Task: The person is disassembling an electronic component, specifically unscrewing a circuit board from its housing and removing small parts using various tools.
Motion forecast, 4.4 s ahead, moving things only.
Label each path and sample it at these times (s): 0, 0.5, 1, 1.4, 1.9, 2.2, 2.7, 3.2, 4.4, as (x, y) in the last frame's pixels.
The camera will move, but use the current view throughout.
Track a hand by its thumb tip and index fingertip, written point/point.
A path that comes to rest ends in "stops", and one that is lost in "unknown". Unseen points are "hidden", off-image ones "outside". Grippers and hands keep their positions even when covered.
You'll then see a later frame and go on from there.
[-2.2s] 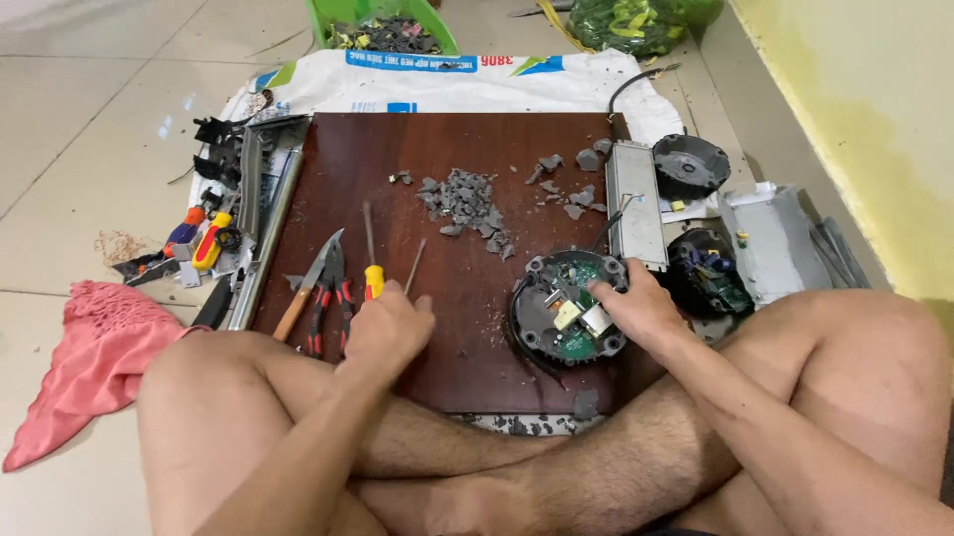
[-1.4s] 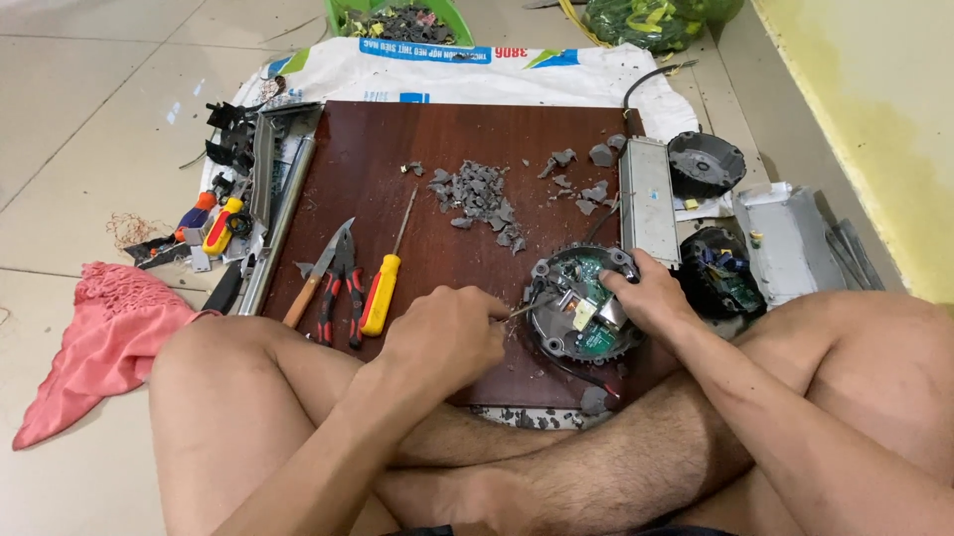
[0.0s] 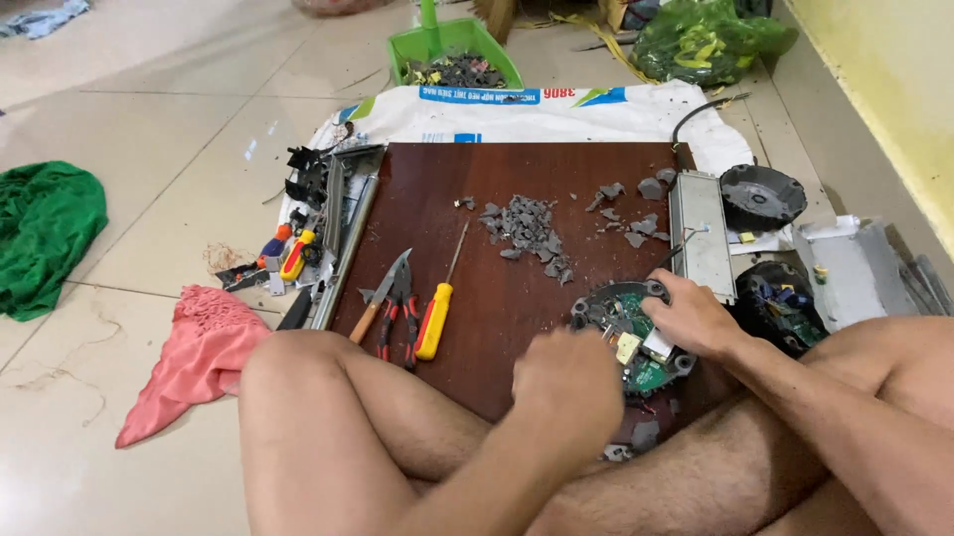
round black housing with green circuit board: (629, 341) (627, 334) (623, 333) (623, 323) (617, 332) (619, 337) (615, 341) (622, 342) (623, 343)
blue-handled screwdriver: hidden (579, 376) (576, 359) (576, 357) (575, 355) (561, 331) hidden hidden (548, 355)
left hand: (586, 383)/(584, 384) (576, 425)/(571, 385) (566, 406)/(563, 379) (600, 376)/(597, 380) (566, 375)/(571, 355) (558, 347)/(564, 331) (541, 331)/(527, 330) (535, 358)/(525, 345) (522, 387)/(514, 384)

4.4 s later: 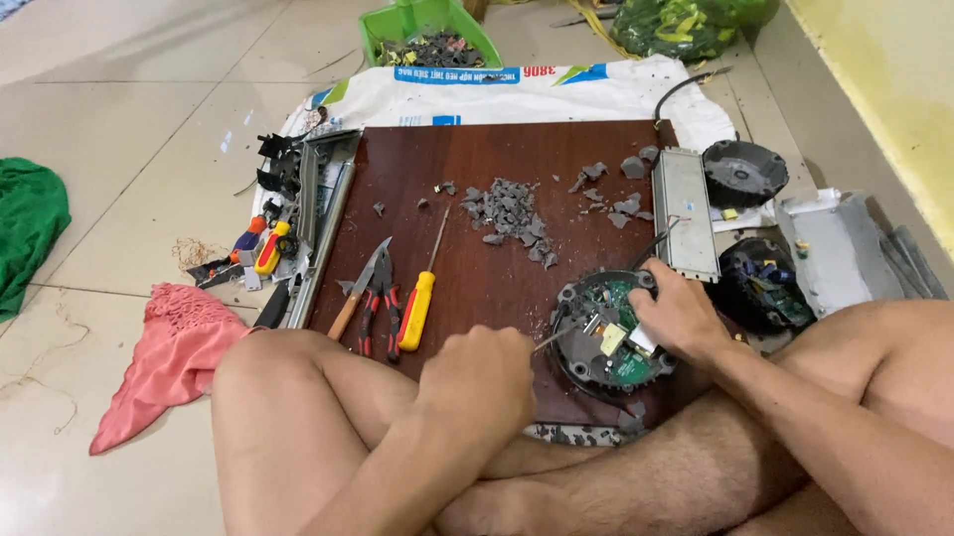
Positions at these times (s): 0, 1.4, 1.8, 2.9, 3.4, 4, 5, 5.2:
left hand: (509, 382)/(501, 379) (541, 356)/(546, 357) (505, 368)/(498, 373) (559, 358)/(546, 362) (549, 403)/(547, 365) (507, 341)/(493, 370) (526, 391)/(517, 392) (554, 400)/(553, 392)
right hand: (646, 297)/(641, 289) (633, 290)/(628, 280) (619, 304)/(615, 290) (619, 302)/(613, 289) (629, 301)/(630, 292) (621, 303)/(611, 287) (630, 305)/(622, 298) (625, 304)/(620, 291)

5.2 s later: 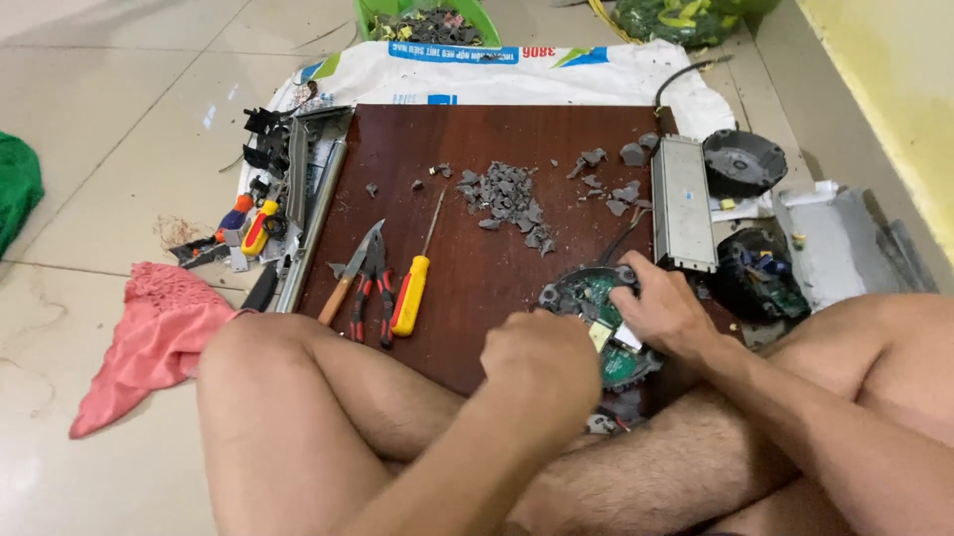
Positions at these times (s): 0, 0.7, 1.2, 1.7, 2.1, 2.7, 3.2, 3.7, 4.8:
round black housing with green circuit board: (599, 328) (594, 333) (602, 326) (597, 315) (614, 293) (606, 307) (594, 285) stops
blue-handled screwdriver: hidden hidden hidden (556, 335) (546, 349) (525, 340) (530, 338) hidden (546, 342)
left hand: (556, 389)/(554, 381) (522, 359)/(522, 357) (546, 425)/(545, 397) (552, 376)/(551, 345) (549, 368)/(554, 337) (508, 349)/(521, 351) (507, 345)/(517, 345) (531, 344)/(541, 352) (514, 377)/(535, 345)
right hand: (629, 296)/(624, 283) (623, 296)/(622, 282) (633, 295)/(626, 290) (636, 287)/(635, 276) (666, 276)/(674, 271) (634, 281)/(637, 264) (606, 290)/(640, 255) (621, 253)/(645, 265) (625, 244)/(637, 255)

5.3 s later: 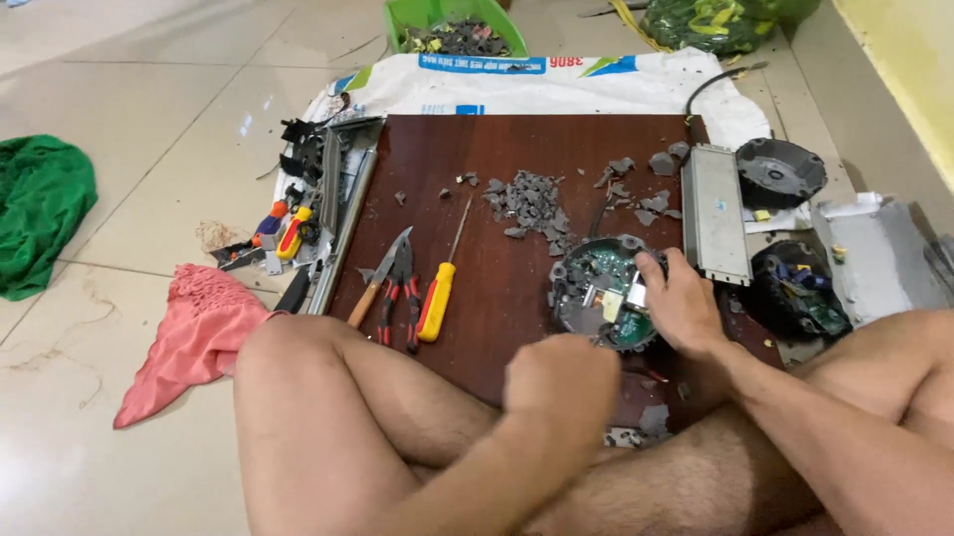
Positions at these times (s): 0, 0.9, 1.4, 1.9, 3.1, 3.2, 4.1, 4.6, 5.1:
round black housing with green circuit board: (607, 295) (615, 311) (606, 309) (613, 310) (609, 311) (609, 311) (604, 306) (601, 309) (607, 316)
blue-handled screwdriver: (569, 357) (577, 363) (514, 349) (518, 349) (516, 352) (518, 358) (548, 368) (564, 374) hidden
left hand: (582, 387)/(578, 389) (554, 388)/(569, 367) (504, 364)/(512, 346) (510, 367)/(515, 354) (514, 367)/(517, 356) (518, 373)/(518, 347) (553, 377)/(560, 379) (543, 398)/(558, 378) (545, 402)/(541, 401)
right hand: (645, 259)/(660, 263) (657, 275)/(665, 283) (628, 347)/(623, 331) (634, 350)/(630, 345) (706, 245)/(701, 252) (759, 233)/(767, 237) (645, 277)/(662, 276) (650, 278)/(653, 291) (632, 349)/(624, 334)

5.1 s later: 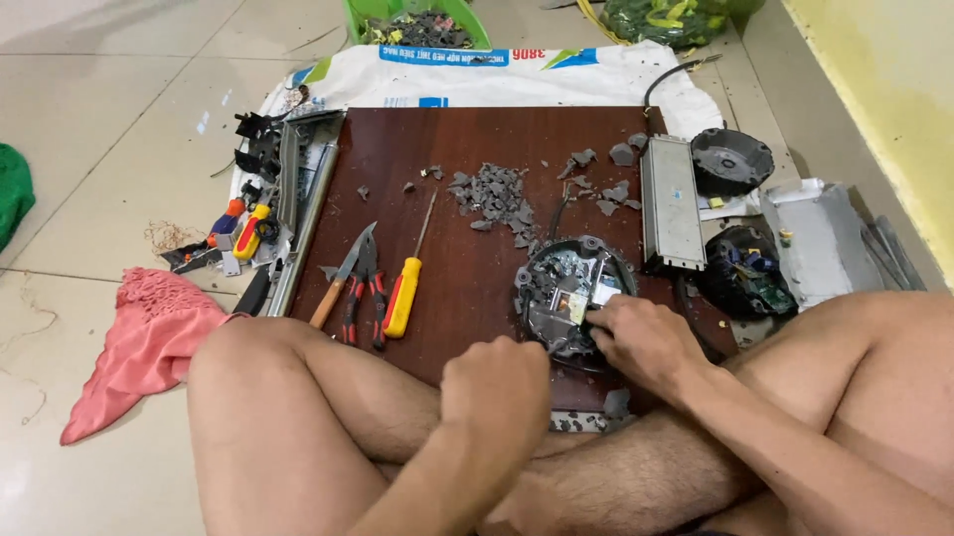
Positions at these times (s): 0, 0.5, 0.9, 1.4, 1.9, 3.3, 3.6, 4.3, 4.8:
round black housing with green circuit board: (574, 298) (576, 300) (580, 300) (580, 297) (594, 284) (591, 290) (591, 290) (563, 237) (592, 165)
blue-handled screwdriver: hidden hidden hidden hidden hidden (550, 342) (533, 323) (443, 316) (442, 315)
left hand: (517, 384)/(512, 384) (529, 402)/(527, 395) (541, 396)/(540, 394) (536, 389)/(533, 388) (537, 370)/(536, 376) (530, 366)/(532, 364) (528, 339)/(528, 338) (441, 317)/(456, 311) (443, 318)/(460, 309)
right hand: (601, 332)/(593, 318) (598, 336)/(594, 334) (605, 337)/(606, 337) (601, 333)/(601, 331) (613, 320)/(607, 326) (729, 236)/(713, 243) (665, 260)/(687, 262) (596, 250)/(594, 244) (632, 190)/(637, 147)

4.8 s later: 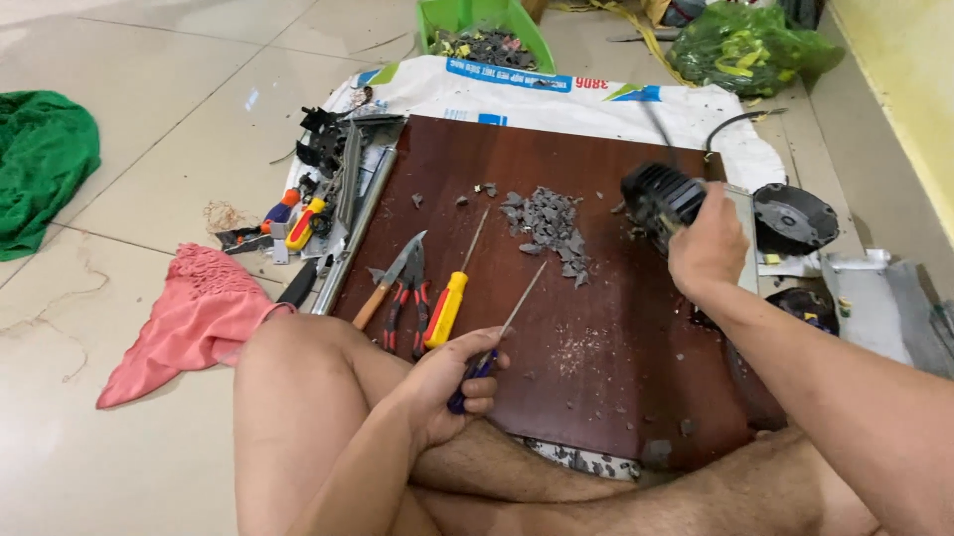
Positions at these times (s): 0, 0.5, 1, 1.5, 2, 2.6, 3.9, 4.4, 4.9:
round black housing with green circuit board: (665, 205) (654, 219) (683, 257) (692, 303) (738, 288) (537, 257) (469, 284) stops
blue-handled screwdriver: (498, 339) (505, 341) (517, 345) (522, 365) (522, 365) (522, 365) (522, 365) (512, 351) (516, 358)
pink cloth: (189, 317) (189, 317) (189, 317) (178, 307) (284, 226) (493, 319) (618, 459) (674, 281) (633, 347)
left hand: (488, 338)/(504, 330) (494, 340)/(510, 334) (517, 359)/(492, 350) (318, 295)/(319, 302) (355, 179)/(313, 146) (514, 276)/(503, 276) (462, 323)/(441, 300) (500, 385)/(487, 372) (503, 389)/(491, 380)
right hand: (692, 233)/(704, 190) (691, 249)/(694, 203) (707, 291)/(708, 283) (713, 334)/(699, 338) (752, 325)/(730, 320) (589, 243)/(569, 270) (663, 464)/(649, 457) (694, 277)/(711, 261) (662, 323)/(658, 291)

